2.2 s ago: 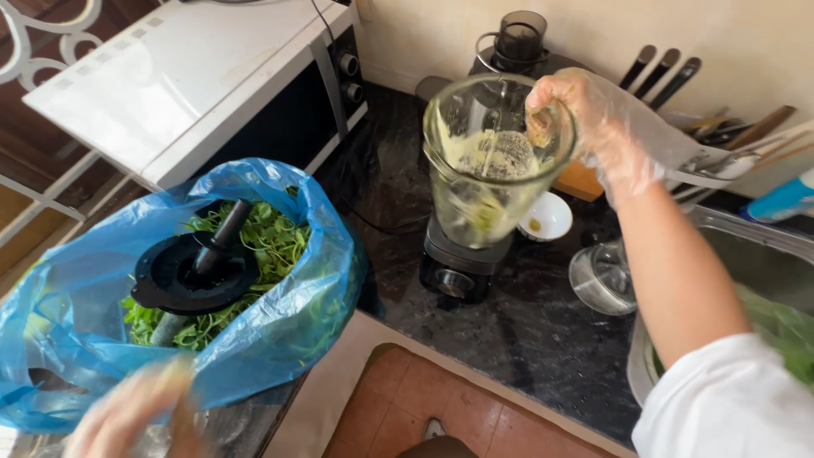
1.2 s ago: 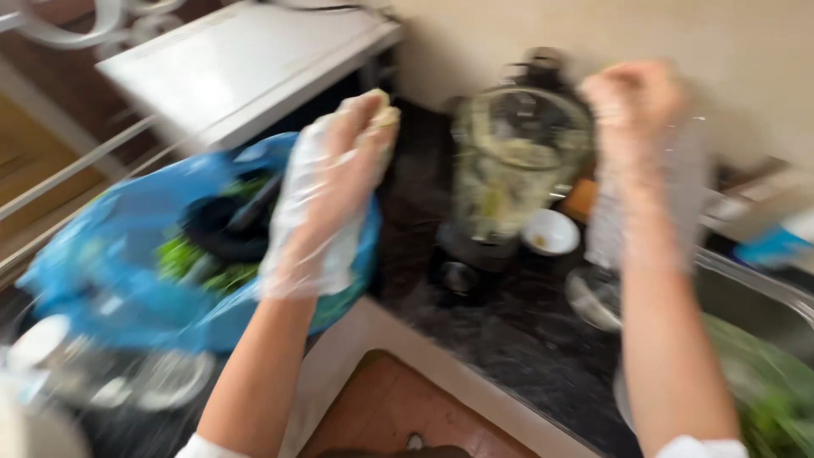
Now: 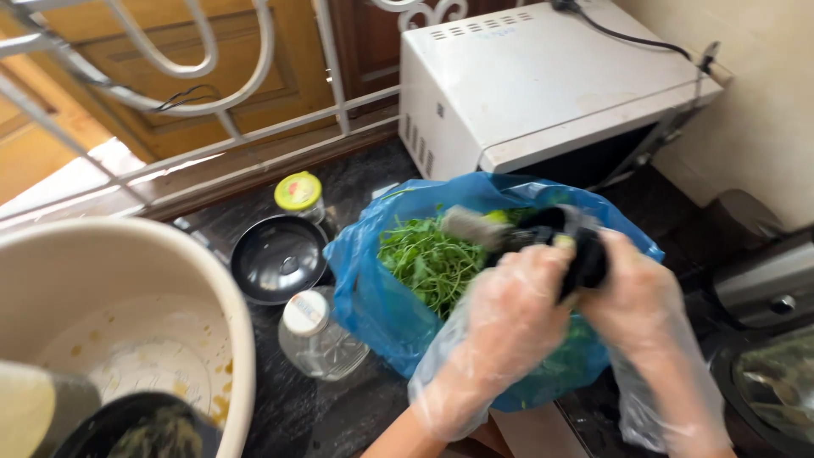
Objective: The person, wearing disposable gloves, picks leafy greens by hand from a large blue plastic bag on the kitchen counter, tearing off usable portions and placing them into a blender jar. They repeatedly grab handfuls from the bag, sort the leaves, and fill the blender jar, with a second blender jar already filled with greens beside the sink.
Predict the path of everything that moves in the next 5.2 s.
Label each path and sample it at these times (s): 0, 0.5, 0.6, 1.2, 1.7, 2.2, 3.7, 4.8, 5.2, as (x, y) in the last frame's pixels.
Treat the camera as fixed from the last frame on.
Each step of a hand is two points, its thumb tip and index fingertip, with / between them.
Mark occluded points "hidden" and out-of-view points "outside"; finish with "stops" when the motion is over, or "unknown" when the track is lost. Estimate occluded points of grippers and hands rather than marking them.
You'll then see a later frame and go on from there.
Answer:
black blender lid with tamper: (553, 252) (457, 235) (368, 267) outside (121, 338) (88, 375) (116, 360) stops
small yellowish leaf sprig: hidden hidden hidden hidden hidden hidden (531, 263) (536, 291) (520, 286)
left hand: (568, 291)/(563, 246) (464, 400)/(462, 373) outside outside outside outside (520, 263)/(520, 256) (469, 291)/(479, 262) (516, 295)/(512, 275)
right hand: (584, 268)/(594, 236) (464, 265)/(477, 246) (401, 273)/(422, 254) outside (103, 345)/(91, 330) (103, 350)/(92, 344) (535, 265)/(527, 267) (548, 292)/(544, 293) (535, 293)/(529, 293)

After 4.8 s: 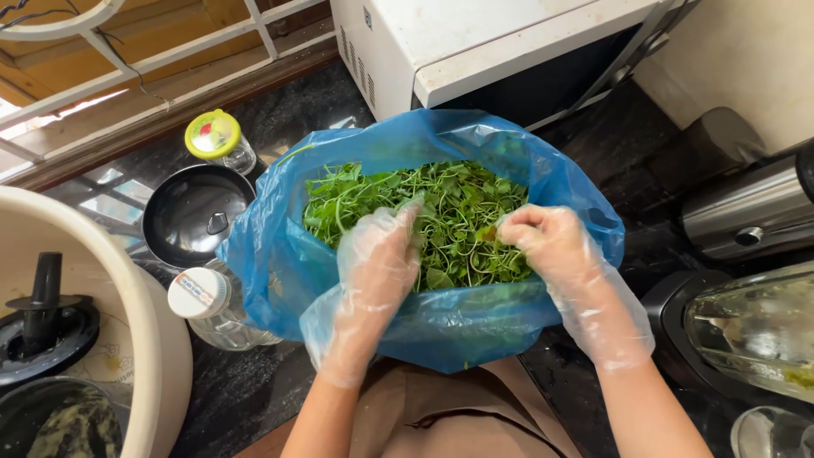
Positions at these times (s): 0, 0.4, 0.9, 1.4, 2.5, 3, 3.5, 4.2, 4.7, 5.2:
large blue plastic bag of greens: (426, 242) (426, 242) (426, 242) (426, 242) (426, 242) (442, 234) (442, 221) stops
small yellowish leaf sprig: (490, 233) (465, 233) (472, 232) outside hidden hidden hidden hidden hidden hidden
handful of leafy greens: hidden hidden hidden hidden hidden hidden (435, 207) (389, 181) (388, 197) (394, 197)
left hand: (412, 239)/(421, 206) (457, 245)/(453, 222) (449, 250)/(457, 229) (450, 217)/(455, 194) (378, 326)/(364, 321) (364, 309)/(347, 271) (389, 231)/(399, 155) (350, 174)/(365, 138) (363, 205)/(393, 147) (368, 210)/(392, 152)
right hand: (503, 233)/(499, 235) (485, 238)/(479, 238) (482, 246)/(482, 237) outside (654, 439)/(644, 414) (426, 215)/(407, 180) (481, 205)/(477, 169) (500, 190)/(501, 176) (407, 184)/(407, 169) (421, 186)/(423, 181)

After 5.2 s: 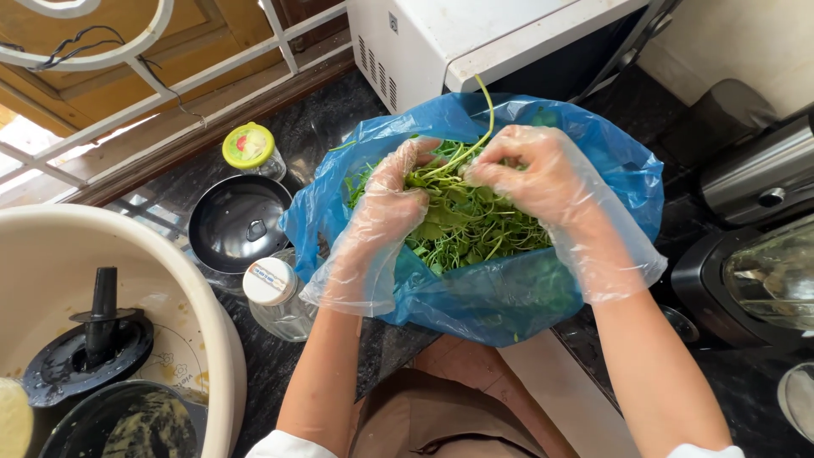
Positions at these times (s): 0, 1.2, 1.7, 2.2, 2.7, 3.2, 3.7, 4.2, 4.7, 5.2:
large blue plastic bag of greens: (473, 219) (473, 219) (473, 219) (473, 219) (473, 219) (473, 219) (473, 219) (473, 219) (467, 208) (438, 218)
handful of leafy greens: (445, 188) hidden (364, 164) (377, 177) (403, 180) (417, 179) (423, 116) outside (724, 263) (724, 263)
right hand: (472, 174)/(474, 169) outside outside (491, 209)/(490, 167) (448, 171)/(455, 157) (526, 162)/(526, 145) (645, 140)/(621, 98) (560, 206)/(551, 183) (578, 235)/(568, 215) (534, 205)/(532, 202)

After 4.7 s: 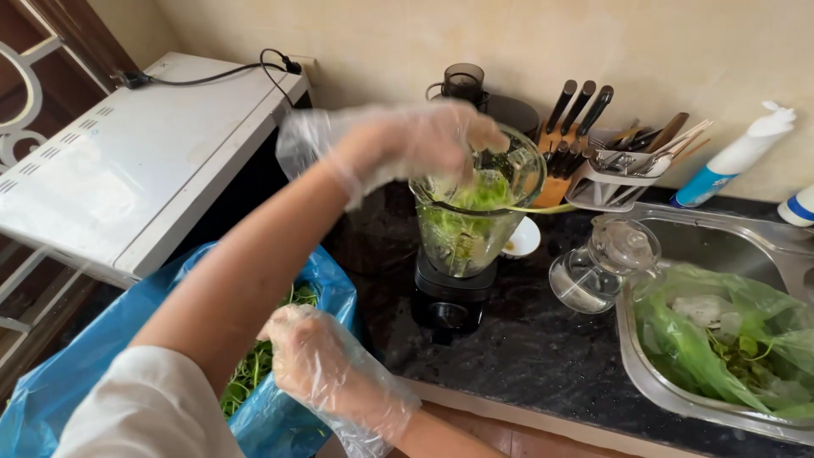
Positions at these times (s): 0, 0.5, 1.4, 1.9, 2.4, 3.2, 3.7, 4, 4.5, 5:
large blue plastic bag of greens: (235, 356) (203, 393) (150, 394) (102, 403) (126, 404) stops
left hand: (469, 173)/(508, 137) (301, 139)/(309, 136) (33, 427)/(44, 400) (19, 432)/(44, 421) (144, 403)/(140, 385) (226, 392)/(227, 381) (126, 422)/(114, 422) (142, 421)/(140, 413) (170, 400)/(161, 375) (173, 404)/(162, 377)
right hand: (279, 342)/(262, 333) (258, 331)/(255, 330) (252, 354)/(206, 316) (173, 414)/(180, 400) (245, 405)/(238, 410) (241, 349)/(224, 337) (238, 380)/(245, 379) (295, 360)/(289, 362) (205, 387)/(192, 343) (238, 346)/(208, 352)

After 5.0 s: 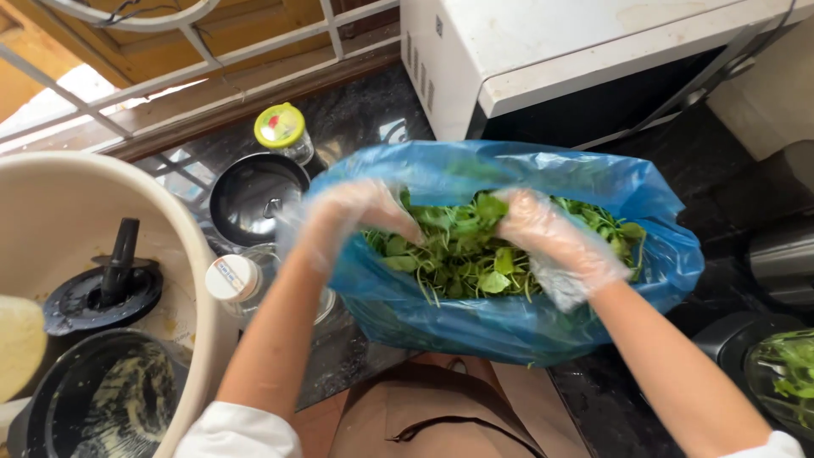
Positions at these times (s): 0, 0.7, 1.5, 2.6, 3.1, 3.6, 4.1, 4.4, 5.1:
large blue plastic bag of greens: (496, 254) (494, 237) (481, 228) (497, 224) stops
handful of leafy greens: hidden hidden (549, 167) (570, 147) (606, 117) (623, 140) (625, 128) (585, 130) (608, 138)
left hand: (411, 219)/(412, 186) (395, 121)/(404, 112) (407, 167)/(424, 140) (520, 210)/(480, 195) (482, 194)/(483, 182) (500, 203)/(489, 195) (468, 186)/(459, 149) (492, 185)/(493, 171) (436, 184)/(426, 190)
right hand: (499, 230)/(473, 210) (478, 184)/(449, 164) (556, 170)/(539, 142) (606, 135)/(568, 118) (678, 123)/(626, 101) (628, 146)/(597, 121) (608, 156)/(594, 127) (597, 156)/(593, 124) (646, 153)/(592, 141)

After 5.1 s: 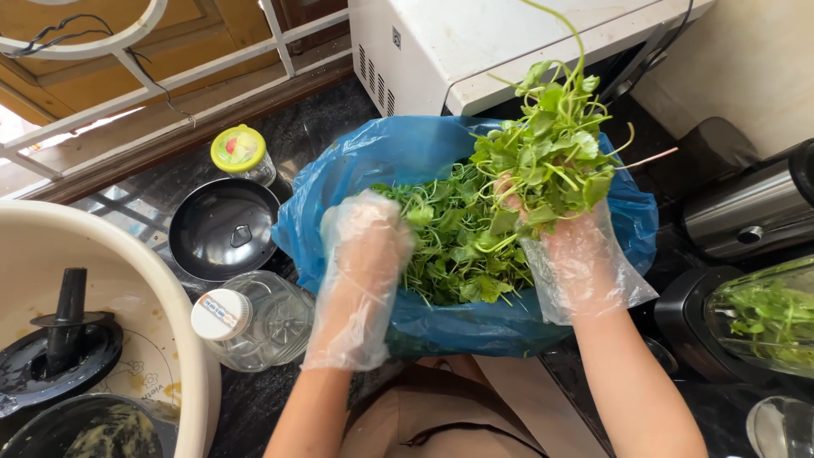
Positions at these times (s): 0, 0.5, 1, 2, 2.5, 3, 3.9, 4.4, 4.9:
handful of leafy greens: (549, 153) (537, 139) (517, 118) (491, 149) (596, 115) (547, 141) outside outside outside
left hand: (399, 210)/(390, 217) (443, 201)/(435, 173) (509, 222)/(479, 187) (385, 204)/(380, 170) (529, 103)/(537, 66) (484, 103)/(480, 99) (504, 155)/(504, 126) (633, 177)/(626, 141) outside
right hand: (583, 163)/(535, 156) (549, 151)/(535, 133) (536, 136)/(527, 124) (486, 165)/(513, 128) (621, 134)/(619, 110) (556, 149)/(564, 122) outside outside outside

